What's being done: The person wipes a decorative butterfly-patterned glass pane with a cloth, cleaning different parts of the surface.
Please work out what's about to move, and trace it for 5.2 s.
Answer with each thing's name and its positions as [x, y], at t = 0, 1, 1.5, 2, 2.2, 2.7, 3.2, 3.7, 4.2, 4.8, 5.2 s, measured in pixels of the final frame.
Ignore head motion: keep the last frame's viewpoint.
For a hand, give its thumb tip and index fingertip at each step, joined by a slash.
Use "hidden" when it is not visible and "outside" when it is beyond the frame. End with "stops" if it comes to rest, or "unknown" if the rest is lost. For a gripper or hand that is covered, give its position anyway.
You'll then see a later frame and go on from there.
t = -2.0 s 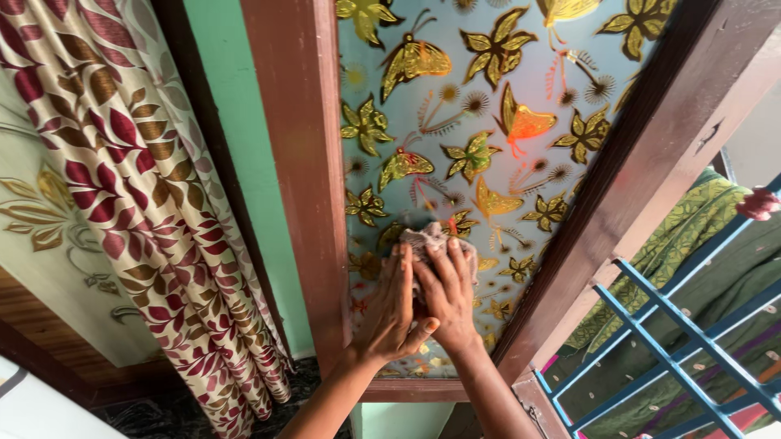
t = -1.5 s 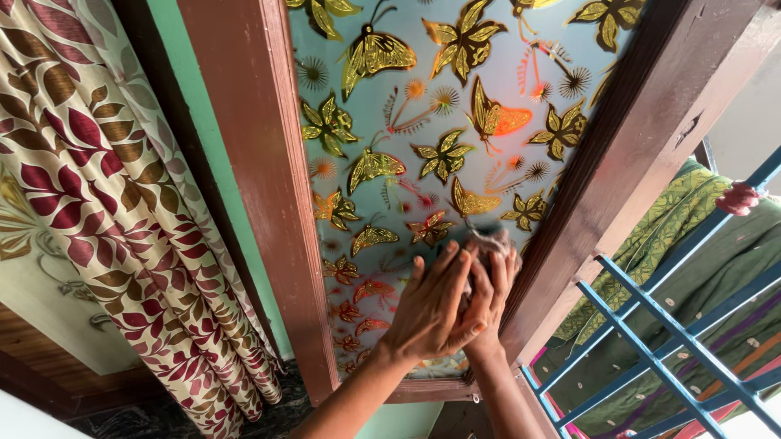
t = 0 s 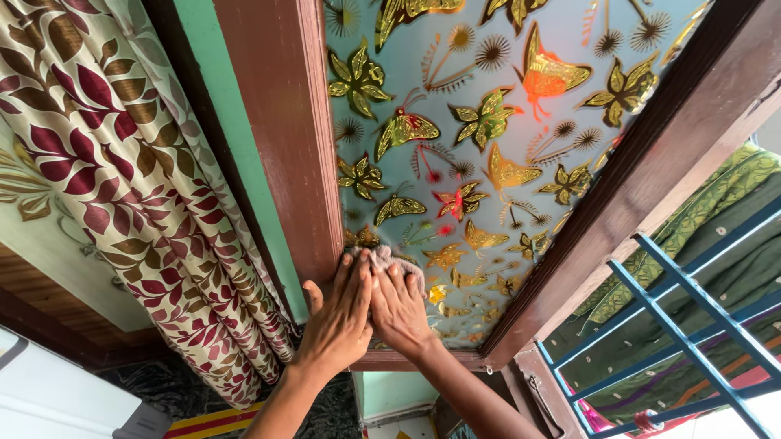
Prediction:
gray-brown cleaning cloth: [388, 271] [376, 321] [397, 335] [439, 343] [444, 340] [471, 304] [434, 291] [465, 292] [437, 260] [377, 263] [376, 209]
left hand: [366, 317]/[366, 265] [346, 344]/[360, 322] [377, 351]/[386, 332] [426, 361]/[439, 339] [438, 359]/[455, 341] [444, 320]/[473, 302] [401, 313]/[412, 283] [432, 312]/[453, 284] [387, 283]/[413, 247] [332, 297]/[337, 247] [332, 242]/[332, 187]
right hand: [375, 307]/[376, 275] [372, 347]/[361, 322] [397, 361]/[388, 342] [437, 369]/[433, 348] [445, 367]/[445, 341] [459, 334]/[468, 306] [426, 323]/[420, 292] [454, 327]/[455, 296] [423, 300]/[420, 259] [370, 302]/[354, 260] [359, 258]/[350, 201]

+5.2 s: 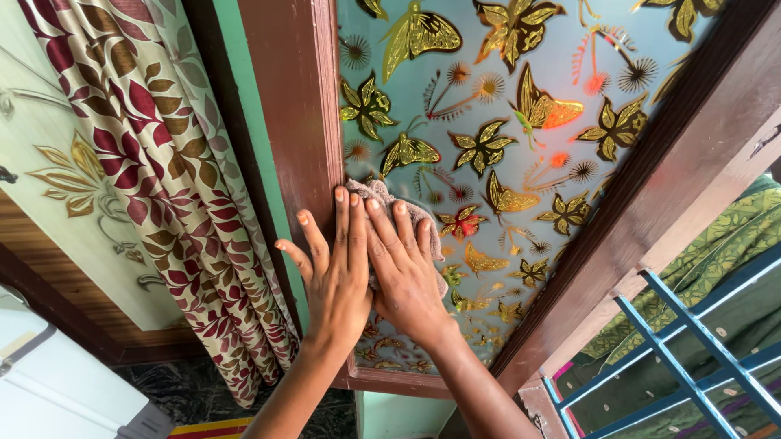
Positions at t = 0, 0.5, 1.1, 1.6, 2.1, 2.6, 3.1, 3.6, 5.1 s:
gray-brown cleaning cloth: [390, 226] [399, 247] [480, 266] [521, 231] [511, 234] [515, 266] [524, 269] [522, 256] [453, 238]
left hand: [348, 256]/[349, 204] [372, 279]/[368, 238] [439, 292]/[464, 254] [468, 257]/[510, 217] [478, 236]/[514, 211] [509, 320]/[520, 258] [516, 314]/[521, 260] [517, 303]/[516, 245] [440, 275]/[436, 226]
right hand: [373, 273]/[366, 218] [391, 291]/[384, 251] [457, 310]/[469, 265] [501, 295]/[519, 231] [504, 284]/[520, 230] [461, 320]/[480, 299] [463, 333]/[507, 277] [481, 313]/[491, 295] [427, 295]/[444, 242]

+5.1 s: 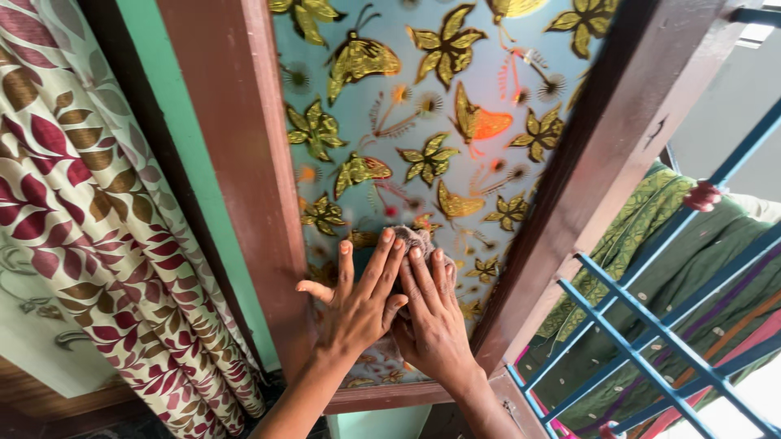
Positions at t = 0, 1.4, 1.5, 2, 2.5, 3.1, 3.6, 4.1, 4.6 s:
gray-brown cleaning cloth: [415, 254] [338, 262] [338, 269] [348, 247] [382, 198] [464, 237] [456, 244] [456, 156] [384, 142]
left hand: [406, 292]/[395, 243] [332, 328]/[320, 270] [319, 326]/[318, 278] [346, 356]/[335, 281] [400, 318]/[373, 234] [478, 336]/[469, 260] [463, 337]/[462, 260] [480, 267]/[473, 172] [414, 264]/[390, 170]
right hand: [397, 315]/[407, 260] [334, 310]/[330, 267] [341, 318]/[332, 273] [342, 280]/[346, 244] [381, 240]/[385, 193] [451, 264]/[486, 228] [442, 274]/[480, 239] [441, 184]/[494, 143] [373, 194]/[395, 130]

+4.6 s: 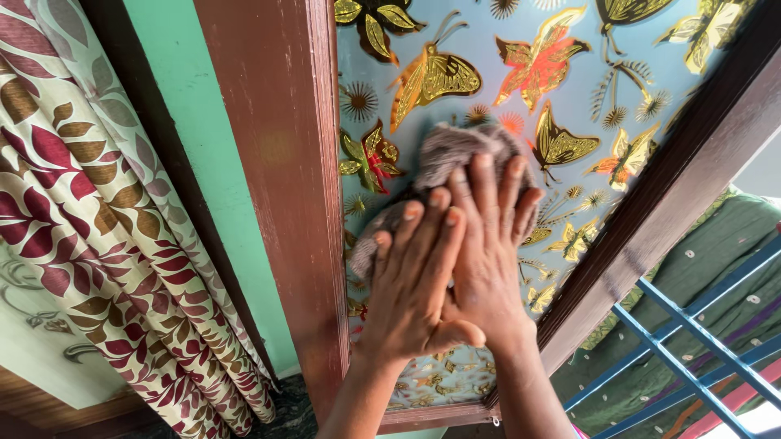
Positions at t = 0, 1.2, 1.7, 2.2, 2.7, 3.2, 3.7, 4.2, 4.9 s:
gray-brown cleaning cloth: [445, 183] [469, 273] [483, 315] [505, 302] [519, 266] [499, 275] [496, 229] [432, 198] [457, 177]
left hand: [480, 339]/[448, 214] [483, 352]/[489, 288] [492, 359]/[509, 329] [516, 344]/[533, 314] [548, 357]/[541, 273] [514, 312]/[522, 270] [506, 269]/[521, 226] [443, 314]/[411, 207] [496, 286]/[459, 158]
right hand: [428, 244]/[460, 169] [470, 334]/[499, 272] [498, 377]/[514, 324] [510, 365]/[532, 309] [510, 322]/[555, 267] [504, 336]/[547, 289] [493, 282]/[544, 218] [419, 272]/[426, 187] [455, 242]/[477, 158]

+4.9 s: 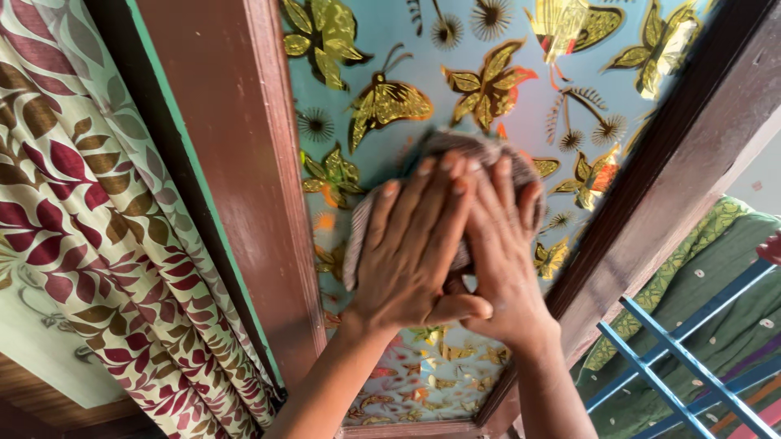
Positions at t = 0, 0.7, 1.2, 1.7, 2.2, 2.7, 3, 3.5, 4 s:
gray-brown cleaning cloth: [445, 195] [501, 216] [562, 87] [529, 131] [453, 128] [412, 174] [396, 230] [382, 273] [378, 275]
left hand: [485, 303]/[447, 176] [540, 327]/[535, 215] [658, 197]/[651, 32] [584, 253]/[574, 104] [492, 233]/[457, 75] [431, 266]/[400, 143] [398, 295]/[386, 215] [402, 351]/[393, 264] [386, 383]/[351, 299]
right hand: [444, 259]/[464, 176] [472, 281]/[539, 210] [537, 139]/[645, 38] [478, 196]/[567, 111] [429, 170]/[472, 73] [399, 236]/[413, 149] [393, 282]/[396, 216] [362, 339]/[389, 266] [355, 308]/[382, 253]

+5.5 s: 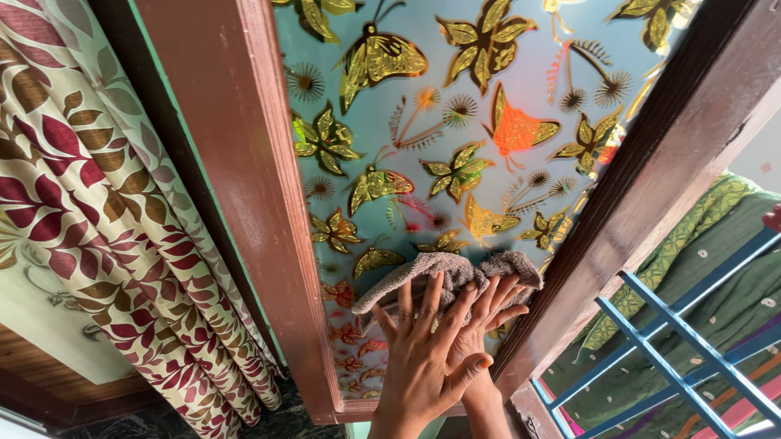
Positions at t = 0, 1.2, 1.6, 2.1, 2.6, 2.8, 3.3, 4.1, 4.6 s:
gray-brown cleaning cloth: [445, 280] [386, 278] [415, 275] [488, 268] [492, 282] [486, 275] [412, 270] [406, 318] [475, 311]
left hand: [485, 356]/[465, 290] [418, 363]/[371, 287] [458, 359]/[417, 286] [527, 355]/[494, 277] [517, 359]/[498, 288] [509, 351]/[490, 279] [432, 354]/[403, 280] [426, 380]/[398, 327] [489, 374]/[476, 319]
right hand: [439, 315]/[488, 283] [370, 332]/[400, 279] [399, 327]/[439, 282] [442, 320]/[484, 286] [439, 322]/[482, 283] [436, 323]/[479, 282] [393, 318]/[436, 271] [393, 356]/[416, 313] [442, 345]/[464, 307]

